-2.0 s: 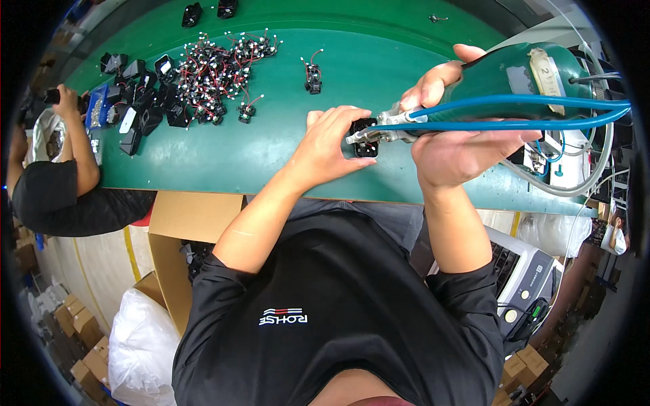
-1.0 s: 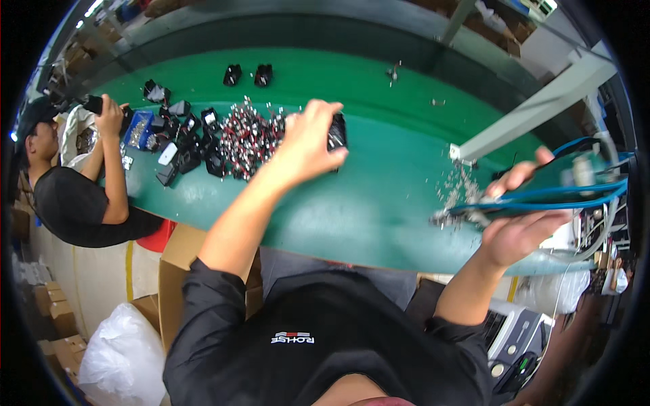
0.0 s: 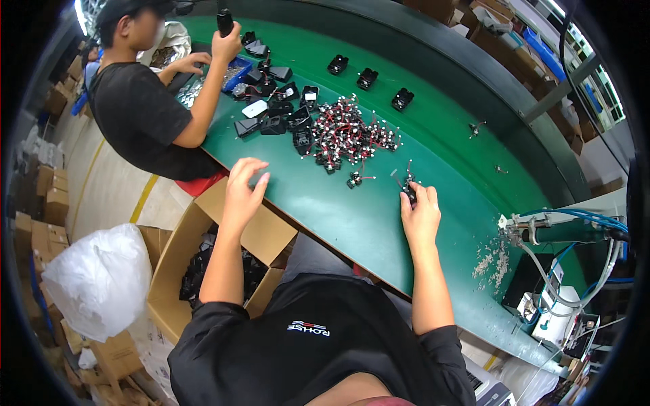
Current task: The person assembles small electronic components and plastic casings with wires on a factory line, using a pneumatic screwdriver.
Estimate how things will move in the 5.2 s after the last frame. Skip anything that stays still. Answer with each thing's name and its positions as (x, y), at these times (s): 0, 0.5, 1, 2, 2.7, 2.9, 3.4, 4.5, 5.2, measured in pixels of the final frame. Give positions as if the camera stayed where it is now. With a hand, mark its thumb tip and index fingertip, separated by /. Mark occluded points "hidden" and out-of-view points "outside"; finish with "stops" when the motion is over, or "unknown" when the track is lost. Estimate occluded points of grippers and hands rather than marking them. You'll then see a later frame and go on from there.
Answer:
green pneumatic screwdriver: (559, 229) (559, 229) (559, 229) (559, 229) (559, 229) (559, 229) (559, 229) (565, 260) (531, 261)
black plastic casing: (303, 142) (287, 142) (410, 232) (439, 224) (441, 238) (439, 242) (439, 241) (438, 238) (433, 239)
small wired electronic component: (410, 195) (426, 238) (423, 251) (416, 277) (419, 280) (440, 253) (438, 243) (434, 243) hidden
left hand: (266, 175)/(265, 164) (292, 148)/(287, 137) (416, 222)/(424, 209) (436, 246)/(454, 212) (430, 262)/(454, 226) (428, 262)/(454, 229) (427, 258)/(451, 231) (426, 259)/(437, 236) (421, 260)/(431, 241)
right hand: (403, 196)/(411, 183) (421, 238)/(437, 218) (410, 247)/(425, 246) (401, 282)/(416, 283) (412, 288)/(416, 285) (441, 263)/(444, 259) (439, 257)/(442, 252) (581, 258)/(581, 246) (548, 304)/(536, 220)

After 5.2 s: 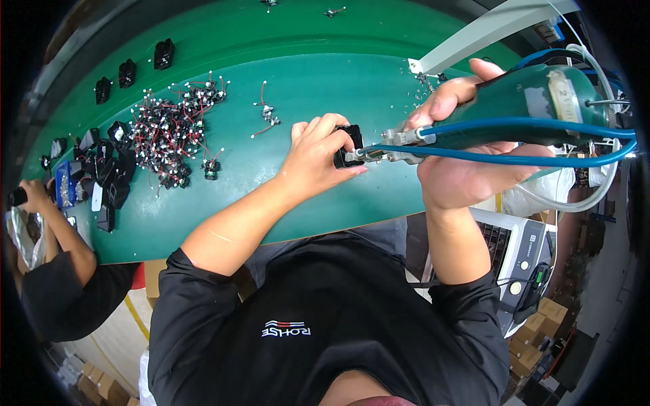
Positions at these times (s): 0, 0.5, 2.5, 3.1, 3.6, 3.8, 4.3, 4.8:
green pneumatic screwdriver: (498, 114) (491, 112) (476, 94) (470, 96) (582, 107) (545, 100) (536, 108) (542, 57)
black plastic casing: (348, 146) (348, 146) (348, 149) (349, 149) (341, 128) (242, 38) (164, 51) (164, 51)
left hand: (354, 173)/(348, 148) (357, 173)/(348, 148) (357, 171)/(357, 125) (357, 171)/(358, 125) (344, 145)/(344, 93) (248, 60)/(245, 26) (170, 58)/(183, 21) (127, 213)/(117, 201)
right hand: (558, 176)/(473, 55) (541, 164)/(458, 59) (541, 147)/(447, 42) (522, 146)/(436, 54) unknown

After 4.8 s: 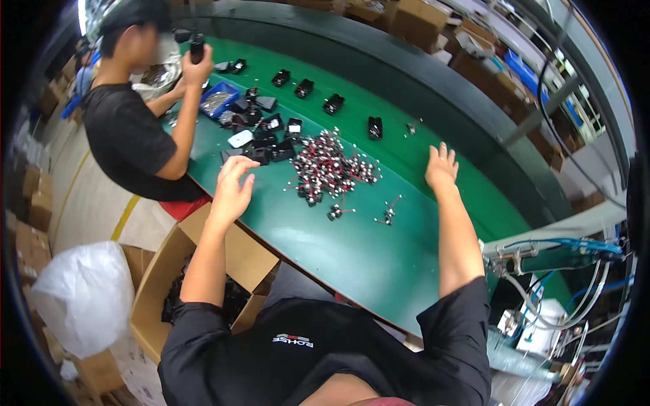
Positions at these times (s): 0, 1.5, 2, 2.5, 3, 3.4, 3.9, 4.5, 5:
green pneumatic screwdriver: (554, 259) (554, 259) (554, 259) (554, 259) (554, 259) (536, 246) (496, 277) (487, 280) (509, 273)
black plastic casing: hidden (265, 151) (372, 274) (397, 278) (398, 267) stops
small wired electronic component: hidden (393, 276) (399, 288) (406, 281) (402, 268) (399, 272) hidden hidden hidden
left hand: (248, 177)/(253, 164) (268, 150)/(257, 123) (378, 288)/(385, 257) (391, 294)/(419, 266) (393, 283)/(415, 254) (391, 286)/(399, 268) (393, 286)/(394, 268) (390, 286)/(395, 269) (392, 285)/(406, 262)
right hand: (431, 163)/(433, 148) (389, 277)/(395, 274) (397, 294)/(404, 291) (400, 290)/(406, 286) (431, 291)/(448, 277) (572, 256)/(556, 225) (526, 323)/(503, 241) (519, 319)/(493, 247) (557, 320)/(532, 226)

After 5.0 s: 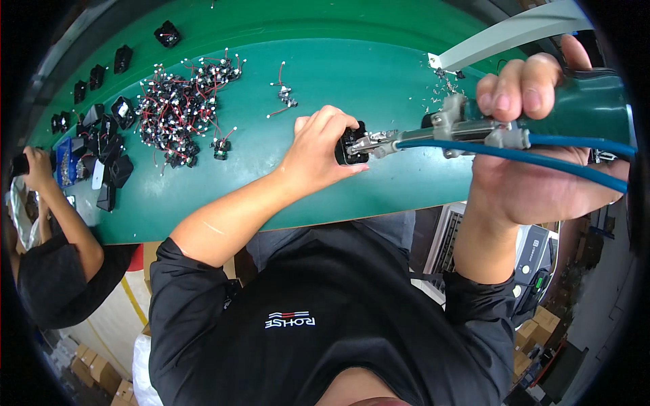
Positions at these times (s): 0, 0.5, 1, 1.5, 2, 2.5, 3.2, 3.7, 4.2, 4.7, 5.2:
green pneumatic screwdriver: (548, 120) (490, 102) (476, 94) (567, 128) (570, 89) stops
black plastic casing: (352, 143) (353, 145) (350, 142) (230, 10) (166, 37) stops
black plastic casing: (120, 171) (120, 171) (120, 171) (120, 171) (120, 171) (120, 171) (126, 161) (147, 180) (344, 91) (346, 94) (360, 120)
small wired electronic component: outside outside outside outside outside (264, 3) (284, 25) (356, 128) (365, 140) (364, 142) (369, 131)
left hand: (360, 169)/(358, 133) (361, 169)/(362, 123) (359, 169)/(360, 120) (228, 25)/(226, 4) (154, 39)/(165, 5) (183, 191)/(178, 196) (145, 159)/(121, 149) (153, 182)/(127, 170) (351, 107)/(344, 65) (355, 114)/(344, 67) (365, 153)/(366, 95)

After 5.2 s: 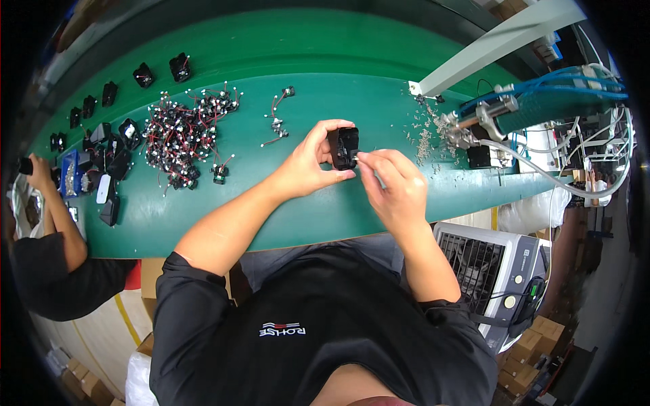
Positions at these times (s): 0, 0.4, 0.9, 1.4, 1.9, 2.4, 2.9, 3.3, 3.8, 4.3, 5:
green pneumatic screwdriver: (533, 107) (533, 107) (533, 107) (533, 107) (487, 112) (465, 118) (460, 117) (466, 118) (460, 117) (471, 104) (451, 117)
left hand: (351, 178)/(351, 125) (349, 178)/(353, 128) (342, 173)/(349, 129) (346, 175)/(348, 137) (343, 178)/(341, 155) (346, 179)/(342, 155) (346, 178)/(339, 160) (346, 177)/(340, 160) (347, 176)/(340, 159) (345, 183)/(348, 133) (346, 184)/(349, 136)
right hand: (365, 164)/(366, 158) (358, 170)/(359, 163) (353, 171)/(350, 161) (536, 131)/(584, 146) (553, 155)/(474, 57) (525, 164)/(448, 71) (522, 164)/(443, 75) (530, 161)/(445, 68) (517, 158)/(429, 80) (534, 153)/(439, 56) (502, 157)/(405, 84)

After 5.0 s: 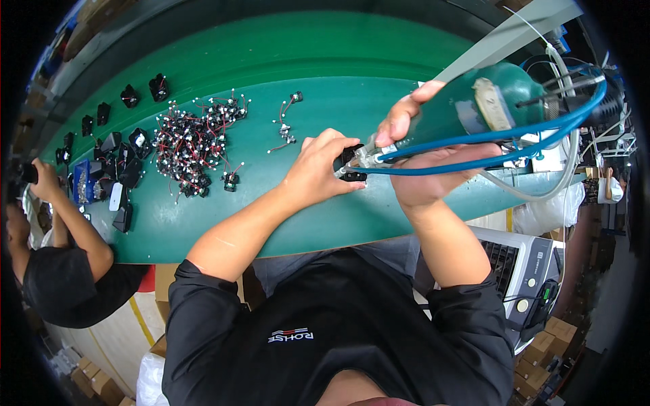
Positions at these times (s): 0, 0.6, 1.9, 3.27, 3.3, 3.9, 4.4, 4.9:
green pneumatic screwdriver: (457, 120) (567, 128) (531, 87) stops
black plastic casing: (351, 163) (321, 124) (197, 59) stops
black plastic casing: (122, 218) (122, 218) (130, 213) (368, 171) (367, 170) (356, 154) (363, 155) (375, 166)
small wired electronic component: (286, 133) hidden (300, 136) (389, 197) (389, 195) (381, 190) (385, 197) (378, 180)
left hand: (356, 189)/(357, 140) (297, 96)/(349, 121) (137, 211)/(115, 212) (368, 200)/(368, 142) (369, 200)/(369, 143) (363, 183)/(352, 127) (366, 186)/(362, 130) (375, 191)/(381, 142)
right hand: (510, 161)/(409, 87) (611, 162)/(554, 72) (305, 135)/(292, 128) (389, 200)/(394, 194) (390, 200)/(396, 195) (393, 205)/(383, 194) (400, 207)/(385, 197) (383, 185)/(383, 180)

